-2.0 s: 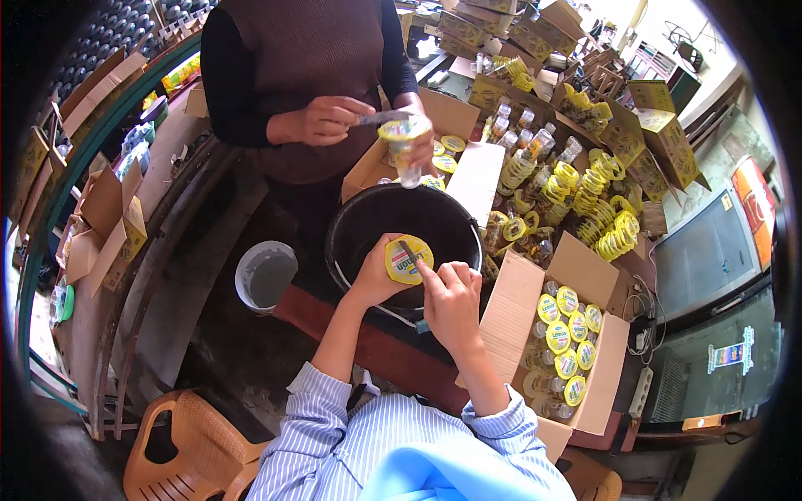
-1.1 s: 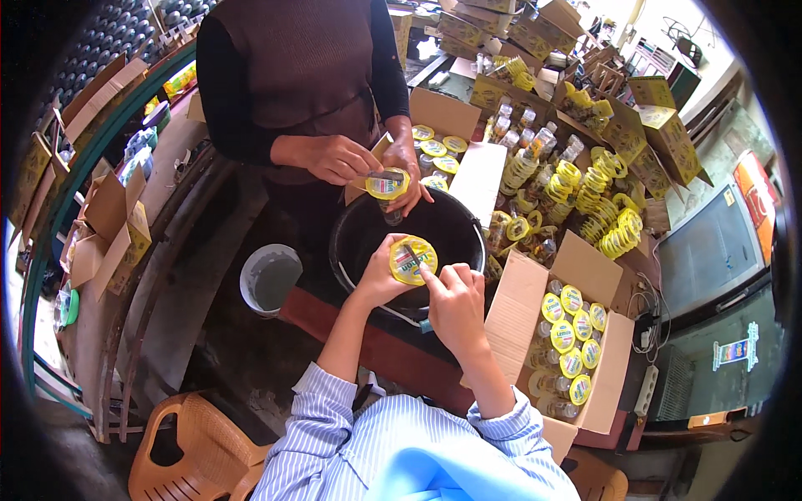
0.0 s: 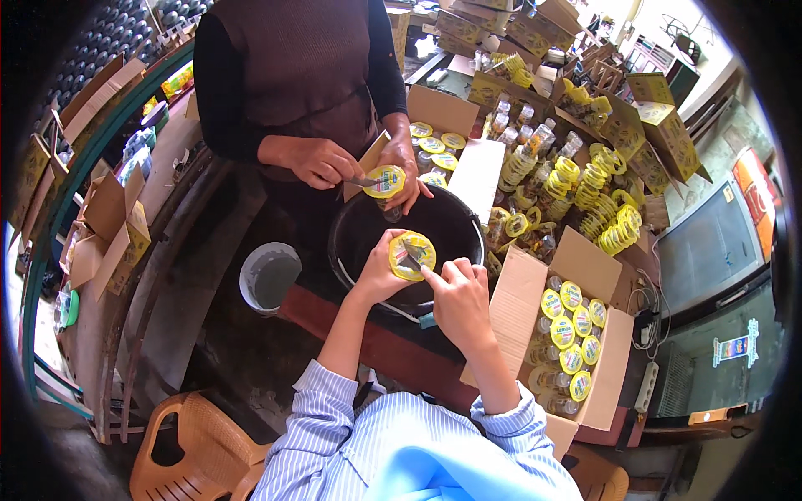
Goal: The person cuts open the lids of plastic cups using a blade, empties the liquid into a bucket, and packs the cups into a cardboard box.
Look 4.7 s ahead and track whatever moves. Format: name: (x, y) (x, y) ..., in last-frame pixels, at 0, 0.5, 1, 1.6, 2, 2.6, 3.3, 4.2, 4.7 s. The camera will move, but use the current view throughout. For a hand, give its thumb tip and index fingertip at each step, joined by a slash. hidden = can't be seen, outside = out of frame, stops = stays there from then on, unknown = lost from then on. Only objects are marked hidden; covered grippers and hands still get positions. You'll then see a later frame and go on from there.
flat metal blade: (419, 261) (447, 255) (524, 304) (524, 343) stops
clear plastic cup with yellow lid: (409, 257) (407, 253) (392, 251) (384, 243) (384, 245) (392, 212) (393, 199) (395, 237) (403, 258)
left hand: (427, 274)/(410, 233) (426, 270)/(405, 229) (409, 257)/(411, 227) (407, 250)/(409, 243) (399, 256)/(403, 247) (396, 224)/(413, 214) (395, 217)/(421, 196) (379, 250)/(389, 222) (401, 267)/(402, 247)
right hand: (439, 287)/(428, 267) (459, 269)/(451, 248) (522, 321)/(528, 303) (525, 351)/(526, 342) stops

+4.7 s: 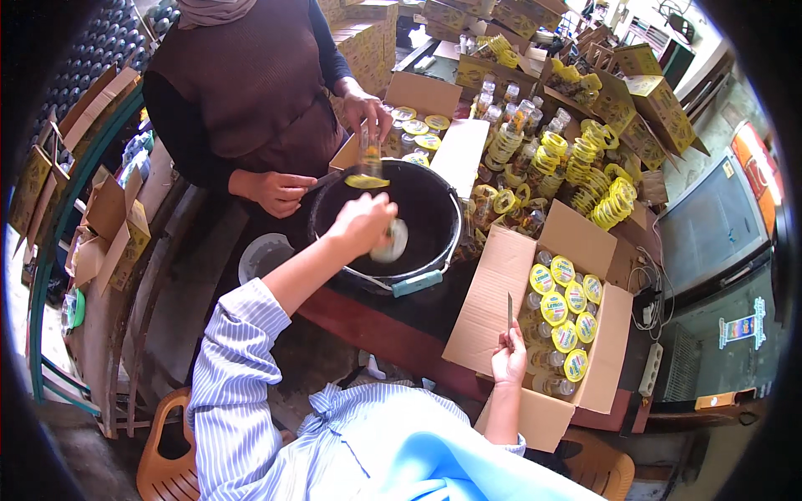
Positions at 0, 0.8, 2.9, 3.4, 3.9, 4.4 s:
flat metal blade: (510, 317) (509, 319) (509, 318) (510, 319) (513, 324) (539, 354)
clear plastic cup with yellow lid: (381, 234) (382, 250) (387, 245) (384, 242) (406, 214) (507, 186)
left hand: (380, 243)/(380, 223) (381, 250)/(383, 230) (390, 227)/(388, 204) (380, 252)/(378, 227) (397, 215)/(390, 191) (500, 187)/(477, 175)
right hand: (513, 327)/(516, 318) (511, 328)/(514, 318) (511, 329)/(514, 319) (511, 331)/(514, 320) (515, 336)/(518, 325) (540, 367)/(543, 356)

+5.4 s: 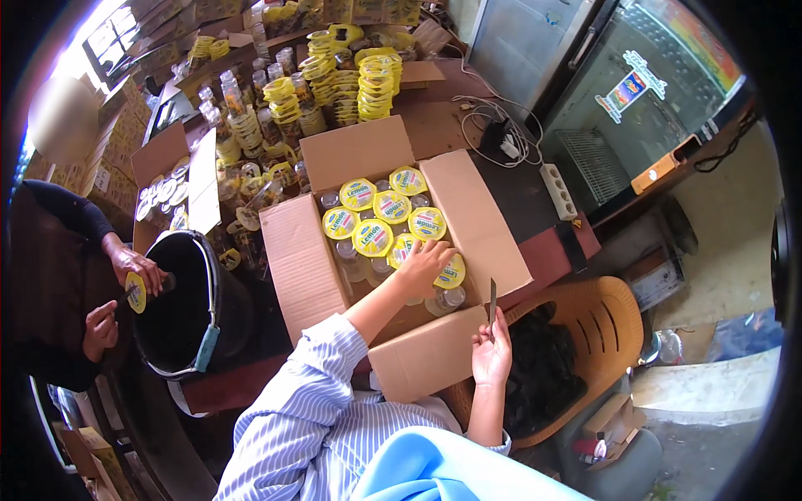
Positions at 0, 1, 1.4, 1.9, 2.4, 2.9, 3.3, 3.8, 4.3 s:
flat metal blade: (493, 306) (383, 269) (279, 284) (180, 297) (167, 294) (168, 302) (161, 295) (162, 293) (171, 323)
clear plastic cup with yellow lid: (446, 271) (175, 296) (150, 329) (169, 336) (171, 328) (178, 333) (173, 332) (167, 335) (165, 333)
left hand: (428, 288)/(454, 248) (228, 296)/(131, 251) (178, 323)/(129, 310) (198, 328)/(151, 312) (209, 336)/(151, 307) (212, 335)/(146, 310) (205, 334)/(148, 313) (196, 324)/(136, 319) (196, 320)/(134, 318)
right hand: (497, 320)/(496, 304) (396, 286)/(392, 267) (292, 297)/(285, 278) (193, 306)/(188, 284) (177, 301)/(173, 274) (177, 307)/(172, 284) (171, 300)/(166, 276) (175, 303)/(164, 282) (194, 327)/(172, 317)

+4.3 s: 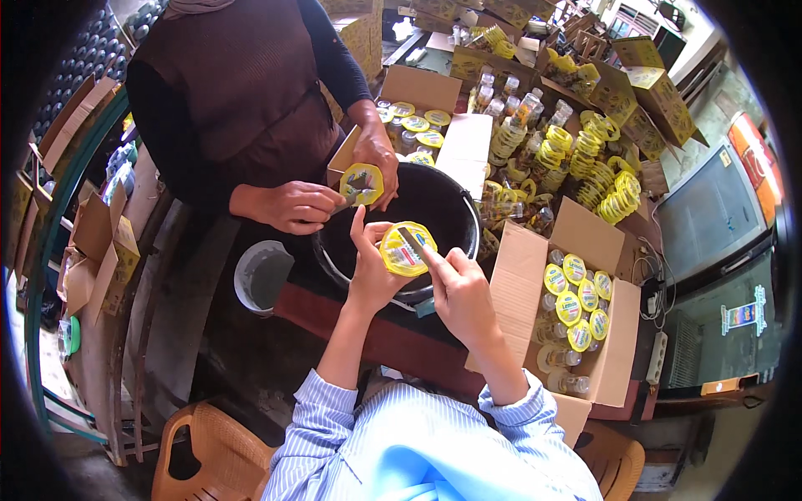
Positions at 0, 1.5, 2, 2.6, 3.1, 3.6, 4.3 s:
flat metal blade: (416, 247) (414, 251) (416, 253) (424, 221) (428, 222) (422, 238) (416, 244)
right hand: (437, 270)/(426, 245) (440, 276)/(423, 252) (445, 281)/(430, 258) (442, 238)/(436, 221) (442, 239)/(436, 223) (445, 261)/(438, 239) (435, 270)/(427, 246)

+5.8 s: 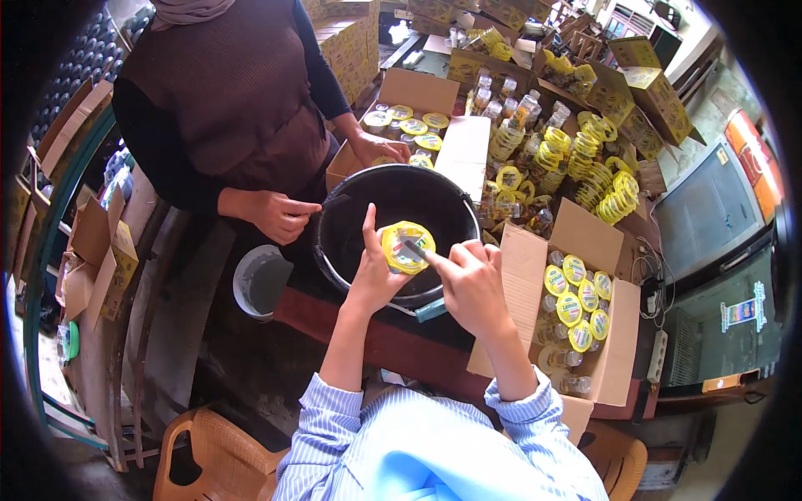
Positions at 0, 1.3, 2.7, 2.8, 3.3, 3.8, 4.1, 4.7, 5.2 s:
flat metal blade: (419, 250) (522, 314) stops
clear plastic cup with yellow lid: (406, 248) (374, 246) (390, 158) (389, 163) (381, 211) (392, 223) (386, 228) (394, 263) (395, 266)
left hand: (423, 265)/(373, 202) (398, 254)/(411, 240) (395, 176)/(440, 146) (396, 188)/(430, 158) (401, 237)/(401, 191) (375, 234)/(394, 193) (381, 234)/(380, 207) (402, 263)/(391, 235) (403, 264)/(388, 235)
right hand: (448, 273)/(432, 253) (526, 324)/(525, 316) stops

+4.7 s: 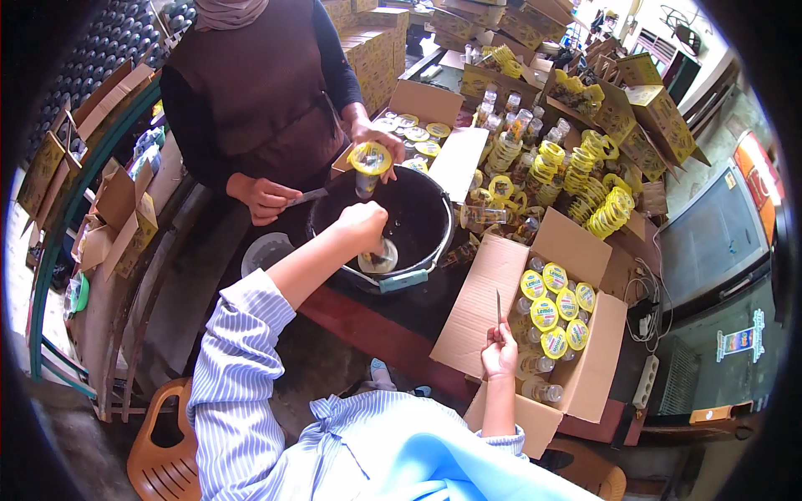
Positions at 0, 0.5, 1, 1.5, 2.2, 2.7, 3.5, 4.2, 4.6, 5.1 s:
flat metal blade: (499, 312) (499, 312) (500, 312) (499, 313) (497, 313) (496, 313) (496, 313) (503, 320) (529, 345) (550, 408)
clear plastic cup with yellow lid: (373, 247) (375, 250) (388, 232) (380, 243) (380, 242) (381, 234) (378, 230) (408, 212) (502, 193) (509, 204)
left hand: (380, 247)/(374, 223) (381, 249)/(372, 223) (385, 239)/(389, 212) (379, 248)/(384, 221) (381, 252)/(378, 223) (381, 242)/(373, 217) (375, 238)/(363, 211) (396, 221)/(380, 209) (488, 195)/(470, 188) (535, 243)/(517, 202)
right hand: (502, 322)/(503, 314) (502, 323)/(503, 314) (502, 323)/(504, 315) (502, 322)/(503, 314) (501, 322)/(502, 315) (501, 321)/(503, 314) (500, 322)/(500, 315) (507, 332)/(507, 322) (532, 360)/(533, 349) (551, 415)/(556, 406)

